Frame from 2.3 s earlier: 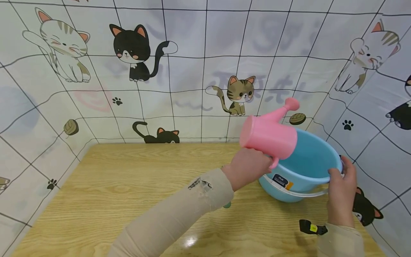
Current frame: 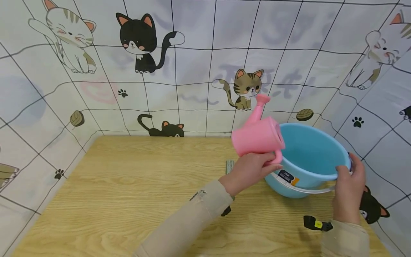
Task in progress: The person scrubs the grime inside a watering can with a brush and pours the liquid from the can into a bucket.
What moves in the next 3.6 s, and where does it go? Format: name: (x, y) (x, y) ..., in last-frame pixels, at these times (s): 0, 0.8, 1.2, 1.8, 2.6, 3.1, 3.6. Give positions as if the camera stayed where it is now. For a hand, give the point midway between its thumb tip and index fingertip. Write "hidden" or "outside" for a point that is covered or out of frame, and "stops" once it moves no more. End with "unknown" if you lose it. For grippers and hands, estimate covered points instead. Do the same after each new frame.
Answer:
pink watering can: (257, 137) (252, 139) (249, 141) (245, 144) (200, 166) (163, 161) (145, 161)
left hand: (277, 170) (272, 170) (271, 170) (266, 167) (203, 173) (168, 172) (152, 174)

